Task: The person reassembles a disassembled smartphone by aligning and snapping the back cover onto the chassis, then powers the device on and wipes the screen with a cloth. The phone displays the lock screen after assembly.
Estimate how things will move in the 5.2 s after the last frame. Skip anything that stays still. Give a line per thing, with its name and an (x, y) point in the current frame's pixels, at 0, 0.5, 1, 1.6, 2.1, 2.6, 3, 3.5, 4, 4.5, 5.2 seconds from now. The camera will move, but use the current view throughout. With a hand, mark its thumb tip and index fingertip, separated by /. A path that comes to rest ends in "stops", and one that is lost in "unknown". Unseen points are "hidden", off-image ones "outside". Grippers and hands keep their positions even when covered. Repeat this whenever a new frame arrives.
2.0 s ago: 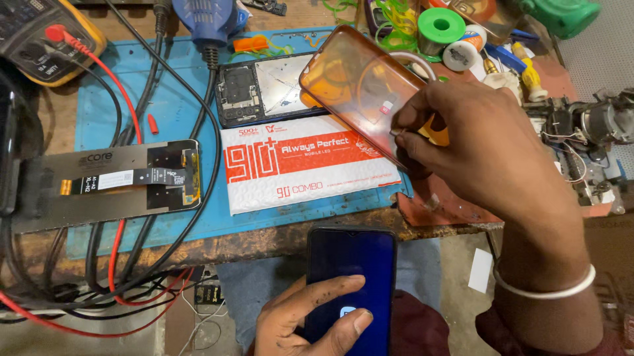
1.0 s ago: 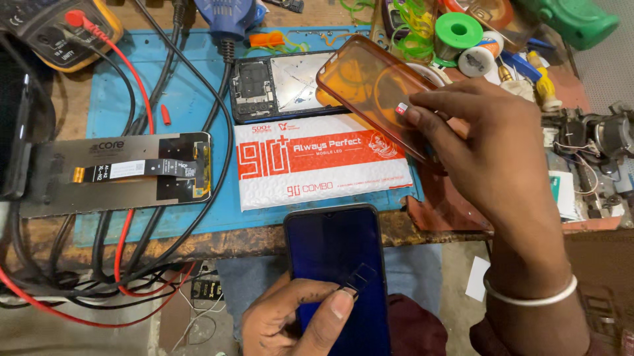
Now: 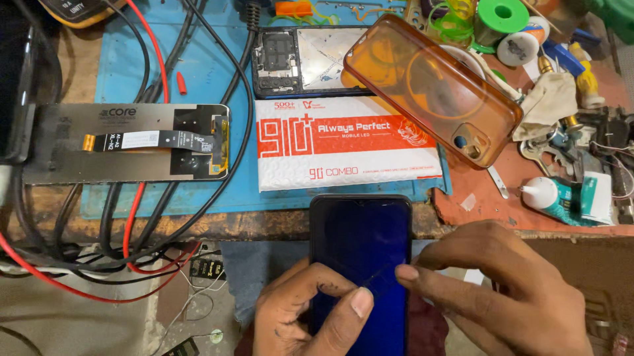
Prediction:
black smartphone with lit screen: (360, 282) (371, 296) (365, 281) (368, 272) (374, 276) (378, 277) (383, 281) (389, 297) (387, 331) (390, 324) (407, 301)
black SIM tray: (374, 278) (394, 298) (399, 299) (403, 290) (407, 293) (405, 292) (408, 294) (516, 301) (419, 316) hidden hidden
left hand: (364, 297)/(356, 304) (381, 311)/(375, 290) (379, 292)/(371, 294) (385, 287)/(379, 282) (392, 291)/(385, 283) (396, 295)/(392, 282) (399, 298)/(394, 284) (385, 335)/(405, 312) (388, 354)/(378, 331) outside/(386, 353) (386, 335)/(386, 292)
right hand: (426, 299)/(410, 263) (434, 307)/(424, 282) (447, 312)/(444, 285) (450, 311)/(445, 295) (439, 307)/(433, 281) (432, 311)/(428, 288) (433, 314)/(427, 289) (512, 292)/(482, 275) (458, 317)/(457, 299) (439, 342)/(423, 310) (468, 319)/(468, 283)

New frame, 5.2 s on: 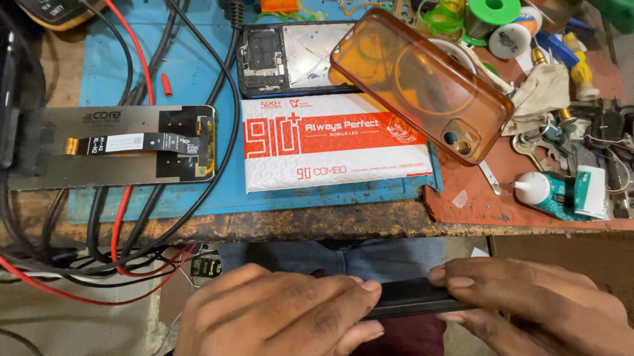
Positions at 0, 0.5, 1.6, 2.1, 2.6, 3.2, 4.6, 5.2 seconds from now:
black smartphone with lit screen: (396, 299) (404, 299) (342, 236) (328, 163) (342, 157) (354, 149) (320, 188) (350, 209)
left hand: (372, 335)/(370, 292) (378, 335)/(370, 277) (226, 267)/(323, 196) (210, 220)/(309, 143) (217, 197)/(318, 135) (223, 185)/(342, 129) (207, 227)/(294, 154) (354, 233)/(339, 175)
right hand: (460, 315)/(459, 280) (461, 284)/(489, 222) (353, 305)/(349, 322) (410, 329)/(411, 244) (378, 277)/(355, 197) (430, 227)/(429, 143) outside outside

